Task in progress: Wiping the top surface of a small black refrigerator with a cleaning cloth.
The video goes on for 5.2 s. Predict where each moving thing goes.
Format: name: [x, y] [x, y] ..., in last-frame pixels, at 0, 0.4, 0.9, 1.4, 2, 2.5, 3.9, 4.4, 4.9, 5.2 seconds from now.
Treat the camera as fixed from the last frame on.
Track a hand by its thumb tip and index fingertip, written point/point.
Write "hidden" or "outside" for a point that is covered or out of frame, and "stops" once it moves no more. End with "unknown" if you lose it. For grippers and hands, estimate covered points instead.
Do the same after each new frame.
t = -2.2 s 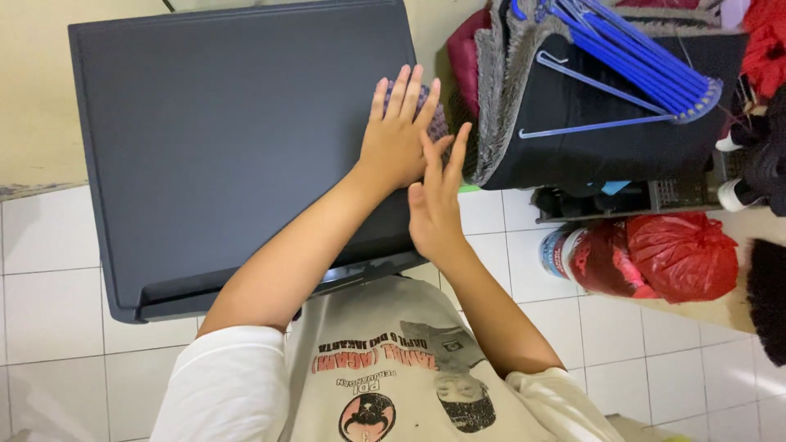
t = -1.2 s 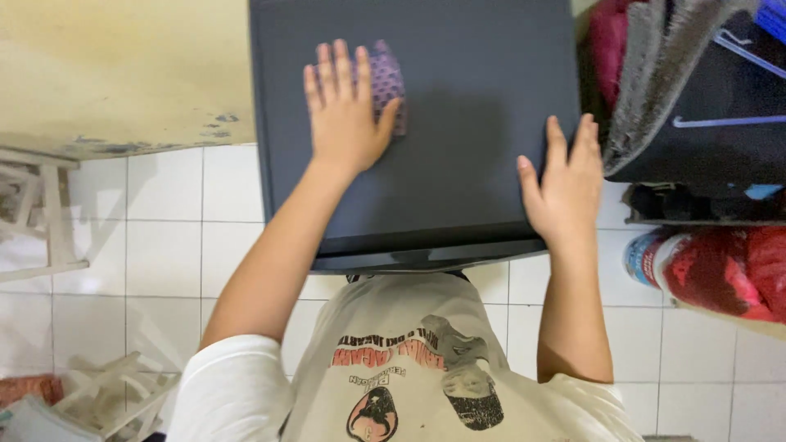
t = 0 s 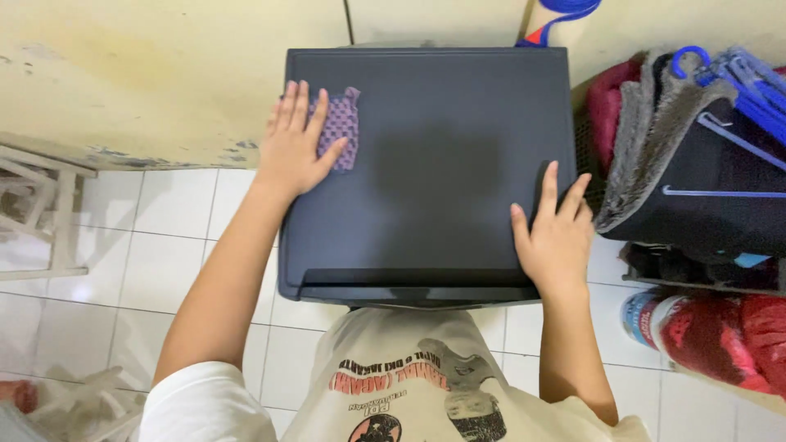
purple checkered cleaning cloth: [327, 131] [380, 115] [560, 103] [515, 88] [309, 81] [444, 80] [341, 93] [509, 98] [444, 102] [318, 124]
left hand: [344, 140]/[322, 89] [400, 125]/[374, 75] [598, 120]/[589, 63] [536, 91]/[517, 41] [321, 81]/[284, 40] [468, 81]/[437, 35] [360, 99]/[326, 55] [533, 110]/[510, 56] [460, 114]/[437, 57] [334, 135]/[302, 86]
right hand: [515, 209]/[557, 163] [517, 208]/[558, 180] [525, 211]/[551, 196] [515, 217]/[544, 202] [507, 216]/[541, 199] [512, 211]/[544, 181] [519, 202]/[552, 177] [512, 204]/[550, 176] [498, 214]/[531, 168] [497, 212]/[526, 169]

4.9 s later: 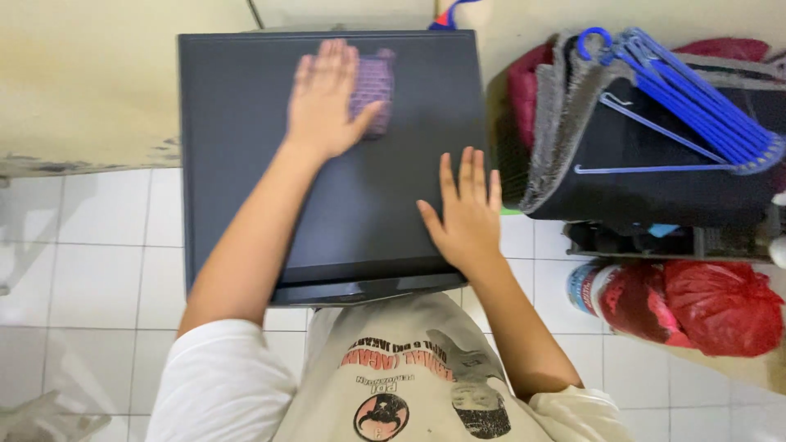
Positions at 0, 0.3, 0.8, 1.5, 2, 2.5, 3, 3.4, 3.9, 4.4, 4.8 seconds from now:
purple checkered cleaning cloth: [359, 93] [226, 125] [330, 96] [362, 115] [227, 127] [421, 142] [418, 161] [220, 168] [319, 161] [443, 151] [434, 159]
left hand: [376, 105]/[345, 47] [244, 136]/[203, 86] [349, 107]/[318, 52] [378, 125]/[364, 76] [243, 135]/[214, 92] [435, 154]/[429, 104] [431, 179]/[425, 125] [241, 179]/[206, 134] [338, 176]/[313, 120] [457, 156]/[462, 116] [238, 190]/[222, 156]
right hand: [421, 204]/[448, 155] [419, 202]/[444, 156] [417, 207]/[446, 163] [420, 212]/[437, 169] [416, 205]/[436, 167] [452, 206]/[477, 163] [440, 196]/[461, 158] [431, 187]/[457, 156] [483, 197]/[495, 162] [435, 194]/[444, 145] [392, 187]/[424, 143]

